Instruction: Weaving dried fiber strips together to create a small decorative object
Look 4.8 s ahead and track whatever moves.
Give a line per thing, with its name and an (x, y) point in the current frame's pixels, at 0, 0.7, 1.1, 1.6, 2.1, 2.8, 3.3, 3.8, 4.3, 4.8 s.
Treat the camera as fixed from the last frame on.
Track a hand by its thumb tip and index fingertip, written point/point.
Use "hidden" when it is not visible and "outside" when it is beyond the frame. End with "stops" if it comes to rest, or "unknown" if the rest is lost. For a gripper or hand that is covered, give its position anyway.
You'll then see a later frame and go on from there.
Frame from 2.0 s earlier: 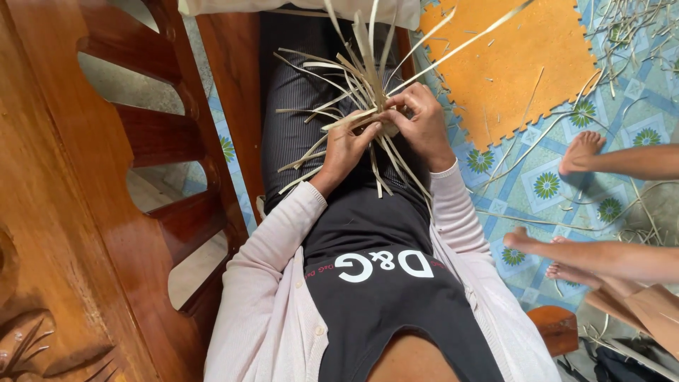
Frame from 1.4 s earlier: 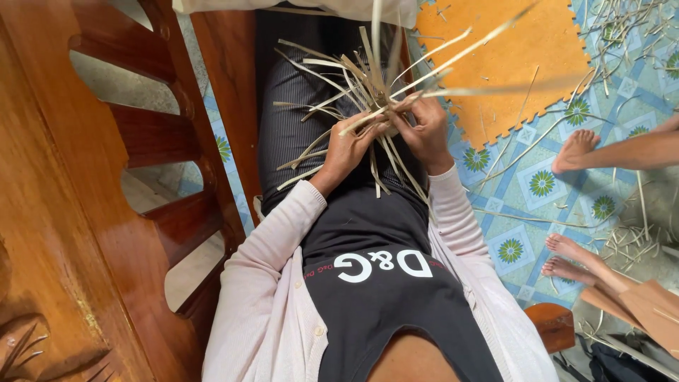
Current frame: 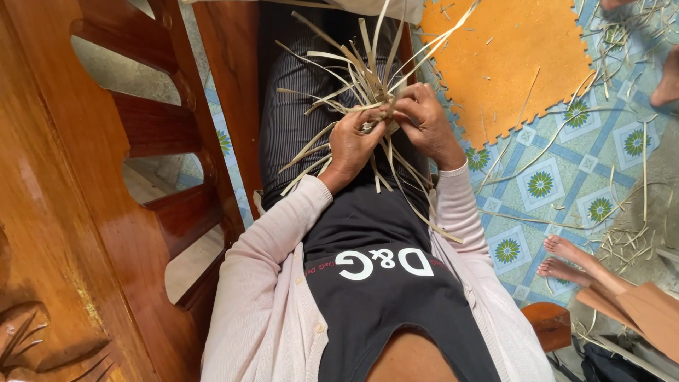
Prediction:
left hand: (386, 119)/(383, 113) (390, 104)/(388, 121) (377, 120)/(378, 117) (379, 114)/(381, 114) (379, 117)/(382, 114) (386, 122)/(387, 111) (391, 117)/(387, 110) (385, 122)/(383, 113) (385, 111)/(384, 105) (380, 130)/(383, 122)
right hand: (389, 111)/(389, 110) (391, 122)/(389, 115) (390, 126)/(390, 113) (387, 121)/(385, 119) (386, 125)/(384, 122) (388, 107)/(390, 103) (396, 124)/(394, 123) (390, 117)/(384, 104) (419, 122)/(436, 101) (382, 131)/(384, 108)

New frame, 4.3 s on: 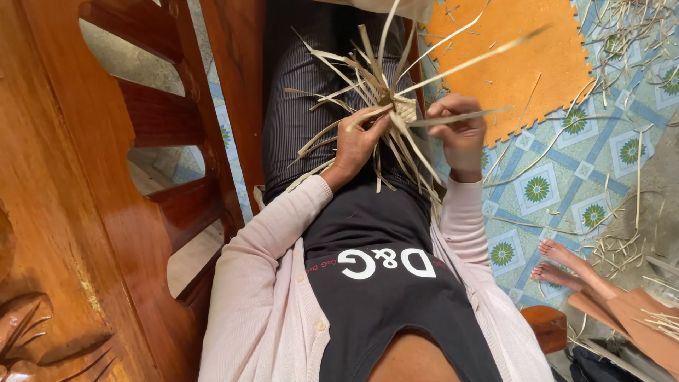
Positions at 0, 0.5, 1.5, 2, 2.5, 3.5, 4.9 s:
left hand: (392, 113)/(391, 107) (387, 131)/(390, 123) (391, 121)/(389, 114) (391, 121)/(396, 117) (393, 121)/(391, 116) (395, 116)/(391, 116) (387, 116)/(391, 109)
right hand: (427, 125)/(444, 105) (388, 133)/(392, 109) (389, 117)/(391, 111) (394, 127)/(394, 125) (391, 113)/(395, 115) (400, 114)/(404, 112) (389, 122)/(394, 114)

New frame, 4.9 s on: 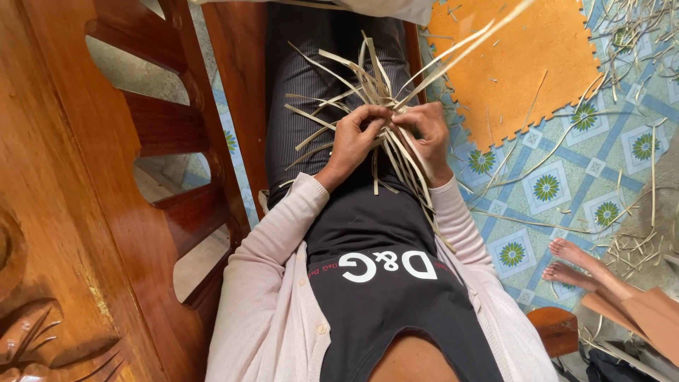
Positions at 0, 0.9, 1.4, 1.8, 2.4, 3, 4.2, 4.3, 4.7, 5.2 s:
left hand: (387, 118)/(390, 111) (387, 115)/(388, 109) (405, 170)/(404, 172) (377, 101)/(380, 77) (386, 111)/(383, 88) (386, 108)/(374, 108) (372, 105)/(382, 100) (373, 103)/(382, 116) (385, 107)/(391, 123) (381, 111)/(388, 127)
right hand: (388, 124)/(393, 115) (382, 126)/(398, 94) (385, 126)/(393, 109) (386, 124)/(402, 110) (389, 125)/(402, 112) (388, 128)/(403, 113) (388, 139)/(411, 99) (390, 138)/(413, 98) (390, 129)/(397, 116) (457, 101)/(452, 112)

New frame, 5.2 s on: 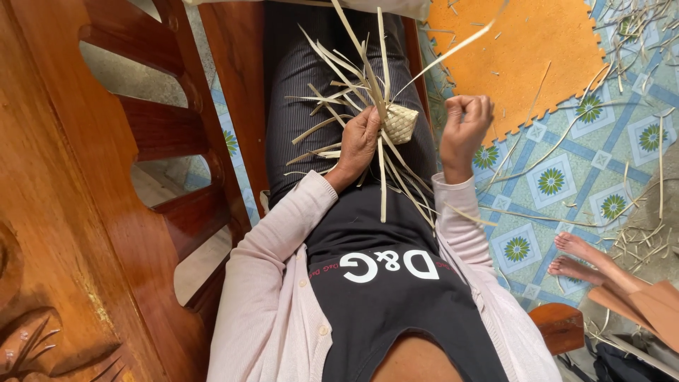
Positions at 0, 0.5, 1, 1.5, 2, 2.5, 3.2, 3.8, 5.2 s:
small woven fiber basket with loose strip ends: (397, 122) (395, 120) (394, 119) (394, 121) (395, 120) (399, 123) (390, 129) (387, 125) (380, 139)
left hand: (379, 108)/(387, 124) (381, 106)/(387, 122) (379, 111)/(382, 126) (377, 108)/(383, 122) (378, 109)/(384, 122) (386, 110)/(388, 128) (368, 110)/(376, 135) (365, 89)/(378, 118) (381, 112)/(390, 120)
right hand: (456, 96)/(452, 107) (396, 129)/(400, 125) (394, 124)/(395, 127) (415, 120)/(415, 122) (394, 126)/(398, 121) (399, 126)/(409, 132) (388, 148)/(404, 105) (394, 141)/(408, 105) (402, 152)/(405, 148)

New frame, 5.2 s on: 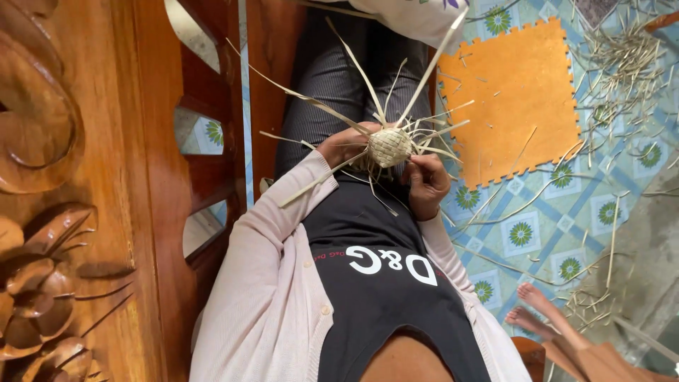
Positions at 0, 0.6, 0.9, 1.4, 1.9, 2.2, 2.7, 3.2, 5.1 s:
small woven fiber basket with loose strip ends: (389, 146) (386, 122) (393, 121) (391, 117) (389, 124) (386, 138) (384, 144) (400, 129) (376, 140)
left hand: (394, 123)/(400, 133) (407, 94)/(414, 109) (409, 85)/(414, 102) (339, 133)/(352, 146) (396, 89)/(410, 104) (381, 91)/(397, 104) (385, 96)/(395, 119) (391, 72)/(392, 92) (392, 115)/(400, 121)
right hand: (410, 160)/(413, 157) (414, 150)/(412, 148) (382, 149)/(432, 100) (389, 145)/(427, 119) (391, 159)/(423, 134) (392, 171)/(421, 145) (400, 157)/(409, 143) (397, 155)/(435, 109) unknown

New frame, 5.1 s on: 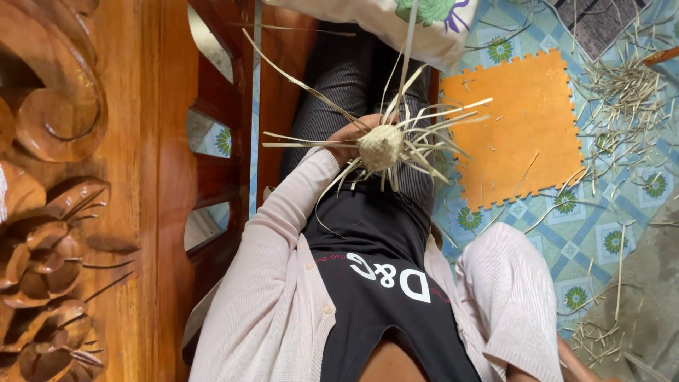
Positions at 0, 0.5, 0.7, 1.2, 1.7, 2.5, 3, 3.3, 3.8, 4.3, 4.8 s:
small woven fiber basket with loose strip ends: (381, 147) (381, 144) (378, 148) (377, 148) (380, 150) (380, 149) (391, 150) (405, 145) (407, 145) (413, 149) (413, 153)
left hand: (398, 123)/(405, 130) (396, 120)/(403, 122) (391, 120)/(397, 120) (387, 120)/(392, 131) (393, 121)/(392, 131) (394, 124)/(392, 131) (402, 117)/(409, 130) (412, 116)/(421, 128) (409, 107)/(415, 122) (412, 115)/(414, 127) (414, 119)/(416, 131)

